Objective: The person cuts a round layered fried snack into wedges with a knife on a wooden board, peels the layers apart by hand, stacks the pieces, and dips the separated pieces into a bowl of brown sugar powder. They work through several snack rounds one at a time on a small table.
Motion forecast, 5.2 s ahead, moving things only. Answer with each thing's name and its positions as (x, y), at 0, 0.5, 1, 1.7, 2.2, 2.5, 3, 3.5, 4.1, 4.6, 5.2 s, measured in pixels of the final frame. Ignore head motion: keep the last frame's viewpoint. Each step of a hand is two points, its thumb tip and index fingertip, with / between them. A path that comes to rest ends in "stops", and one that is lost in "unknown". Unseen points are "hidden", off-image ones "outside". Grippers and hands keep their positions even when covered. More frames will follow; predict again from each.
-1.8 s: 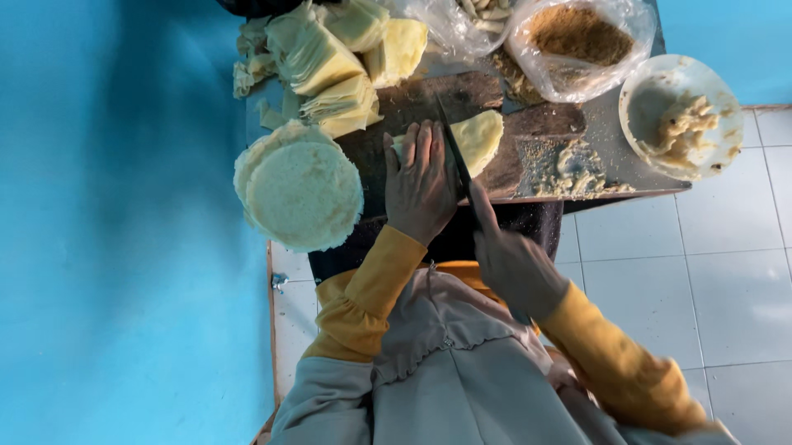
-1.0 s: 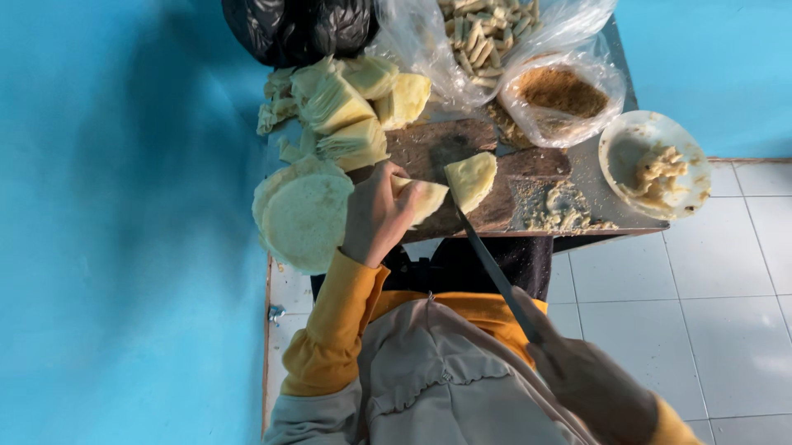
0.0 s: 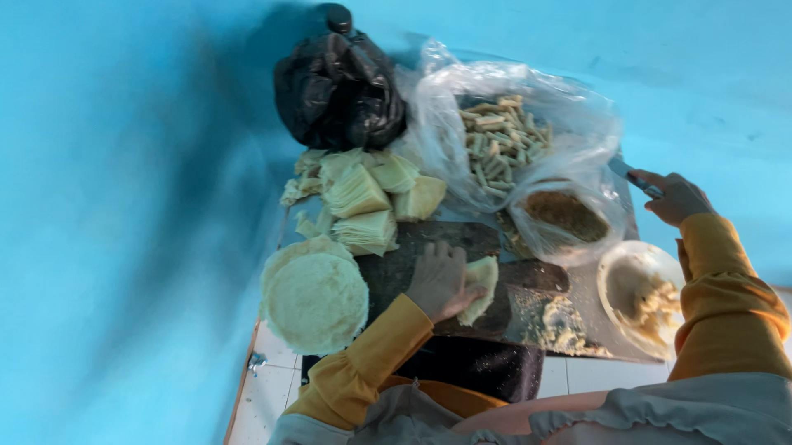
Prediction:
kitchen knife: (635, 178) (633, 185) (630, 194) stops
wedge stack of pastry sheets: (478, 282) (470, 263) (395, 161) (390, 162) (395, 166) stops
wedge stack of pastry sheets: (483, 297) (472, 282) (366, 223) (374, 218) (374, 216) (391, 195) (408, 257) (374, 256) (366, 251) (374, 251) (367, 247)
thin pastry sheet: hidden hidden hidden hidden hidden hidden (439, 223) (452, 275) (455, 299) (419, 269) hidden
left hand: (485, 293)/(459, 263) (475, 275)/(456, 245) (381, 232)/(364, 197) (361, 223)/(367, 199) (366, 214)/(357, 193) (375, 203)/(347, 173) (391, 234)/(402, 225) (370, 237)/(361, 211) (432, 291)/(430, 263) (374, 246)/(339, 237) (363, 238)/(352, 231)
right hand: (633, 203)/(616, 160) (575, 157)/(573, 127) (387, 163)/(397, 141) (403, 151)/(391, 129) (383, 220)/(374, 200) (399, 184)/(396, 169) (456, 233)/(452, 231) (478, 283)/(467, 280) (481, 306)/(469, 294) (441, 277)/(430, 261) (454, 280)/(426, 253)

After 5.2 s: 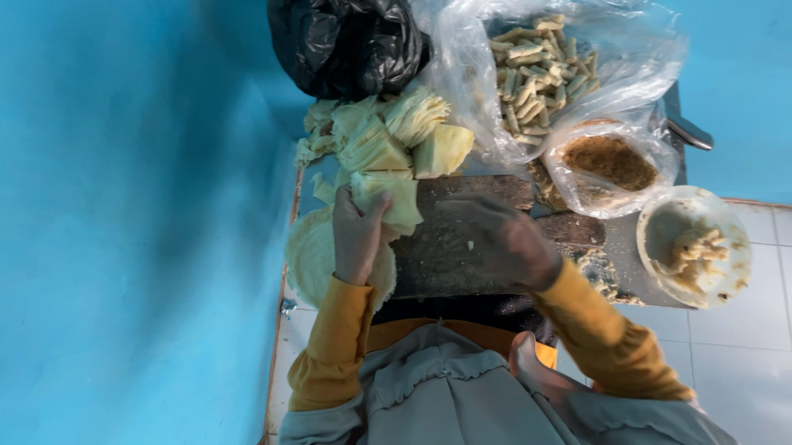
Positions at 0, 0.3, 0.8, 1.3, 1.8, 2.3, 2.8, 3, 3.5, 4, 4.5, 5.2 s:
wooden cutting board: (458, 237) (464, 237) (557, 223) outside (698, 11) outside (696, 30) hidden hidden hidden hidden hidden
wedge stack of pastry sheets: (387, 201) (378, 199) (371, 199) (375, 207) (370, 212) (376, 212) (450, 230) (459, 238) (427, 238) (419, 236) stops
thin pastry sheet: hidden hidden hidden hidden hidden hidden hidden hidden (529, 223) (490, 263) (485, 271) (487, 282)
left hand: (383, 194)/(371, 185) (371, 189)/(366, 174) (359, 189)/(360, 173) (363, 197)/(363, 178) (361, 203)/(360, 186) (370, 203)/(367, 189) (440, 218)/(437, 210) (438, 229)/(447, 226) (422, 230)/(405, 221) (470, 291)/(469, 273) (471, 307)/(474, 284) (468, 303)/(476, 288)
right hand: (481, 235)/(452, 209) (545, 245)/(533, 213) (693, 259)/(692, 203) outside (741, 53)/outside (705, 29)/outside (494, 249)/(492, 222) (478, 263)/(476, 241) (538, 236)/(530, 228) (622, 310)/(598, 284) (607, 344)/(585, 300) (510, 286)/(485, 254)

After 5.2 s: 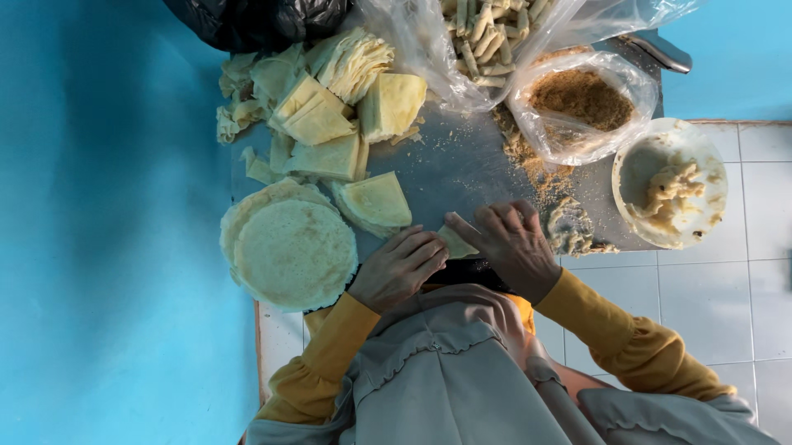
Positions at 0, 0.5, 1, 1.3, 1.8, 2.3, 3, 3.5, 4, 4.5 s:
left hand: (438, 266)/(445, 250) (438, 263)/(447, 249) (440, 266)/(445, 252) (437, 263)/(449, 246) (434, 268)/(457, 249) (433, 267)/(446, 253) (437, 249)/(425, 246) (447, 251)/(439, 248) (447, 268)/(454, 245) (445, 267)/(451, 241)
right hand: (481, 244)/(451, 214) (490, 241)/(457, 211) (482, 243)/(455, 216) (521, 222)/(497, 200) (502, 234)/(487, 215) (563, 107)/(570, 74) (461, 240)/(465, 219) (488, 236)/(492, 218) (495, 234)/(492, 204) (499, 234)/(483, 207)

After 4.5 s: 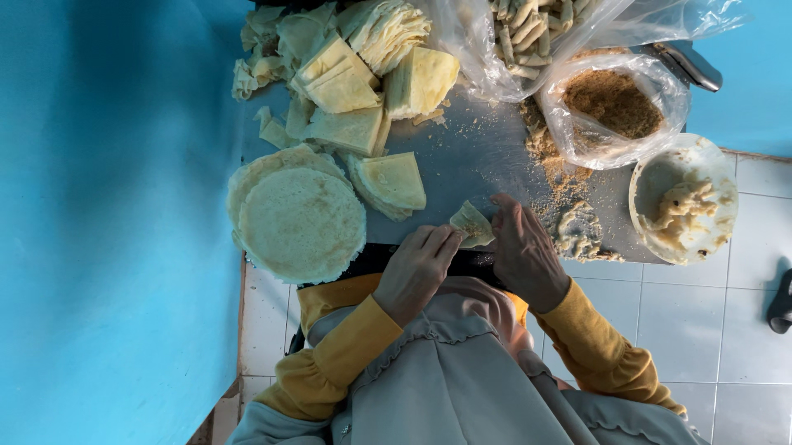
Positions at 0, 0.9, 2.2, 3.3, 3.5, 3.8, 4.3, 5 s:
thin pastry sheet: (471, 225) (466, 216) (462, 212) (471, 175) hidden hidden hidden hidden
thin pastry sheet: hidden hidden hidden hidden hidden (390, 168) (487, 134) (463, 221)
left hand: (448, 256)/(458, 231) (453, 242)/(460, 227) (451, 241)/(455, 221) (389, 209)/(381, 180) (377, 219)/(382, 181) (373, 230)/(381, 189) (387, 218)/(395, 187) (443, 254)/(449, 239)
right hand: (505, 229)/(495, 199) (472, 232)/(470, 188) (473, 236)/(476, 201) (488, 157)/(490, 107) (473, 126)/(493, 75) (413, 186)/(413, 135) (496, 153)/(503, 120) (593, 254)/(561, 224)

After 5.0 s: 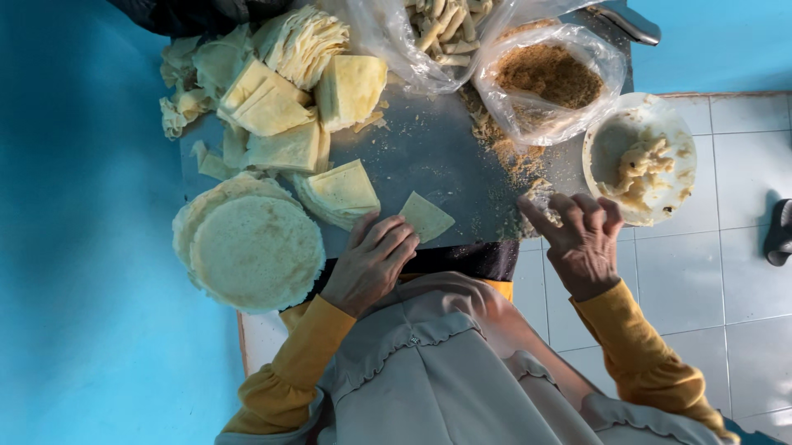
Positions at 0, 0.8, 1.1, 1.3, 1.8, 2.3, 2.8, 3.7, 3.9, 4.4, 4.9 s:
left hand: (413, 253)/(415, 237) (415, 252)/(420, 232) (415, 254)/(422, 235) (414, 254)/(421, 234) (415, 254)/(421, 235) (401, 241)/(395, 230) (403, 238)/(391, 230) (415, 251)/(418, 226) (412, 249)/(418, 223) (409, 235)/(414, 217) (411, 220)/(410, 213)
right hand: (563, 227)/(525, 203) (442, 211)/(421, 193) (449, 219)/(427, 190) (470, 198)/(451, 185) (529, 171)/(495, 163) (531, 73)/(534, 57) (429, 245)/(422, 229) (460, 217)/(451, 198) (447, 228)/(446, 201) (430, 218)/(417, 178) (434, 210)/(421, 166)

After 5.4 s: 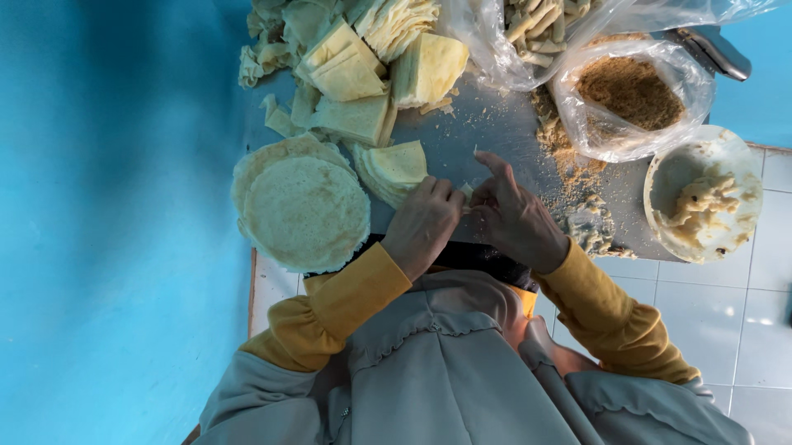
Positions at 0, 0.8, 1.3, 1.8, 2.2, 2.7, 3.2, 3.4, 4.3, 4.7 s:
thin pastry sheet: hidden hidden hidden hidden (446, 174) (465, 222) (464, 222) (468, 220) (474, 226) (471, 229)
left hand: (451, 216)/(453, 207) (468, 212)/(447, 171) (410, 221)/(404, 185) (404, 219)/(404, 186) (403, 211)/(405, 187) (446, 244)/(453, 229) (446, 244)/(451, 231) (446, 244)/(454, 233) (458, 249)/(461, 240) (448, 253)/(460, 240)
right hand: (479, 209)/(482, 157) (483, 211)/(481, 164) (547, 77)/(561, 16) (436, 160)/(436, 105) (478, 181)/(468, 149) (622, 255)/(586, 231) (605, 244)/(601, 229) (571, 233)/(547, 212) (593, 177)/(570, 171) (585, 81)/(595, 71)

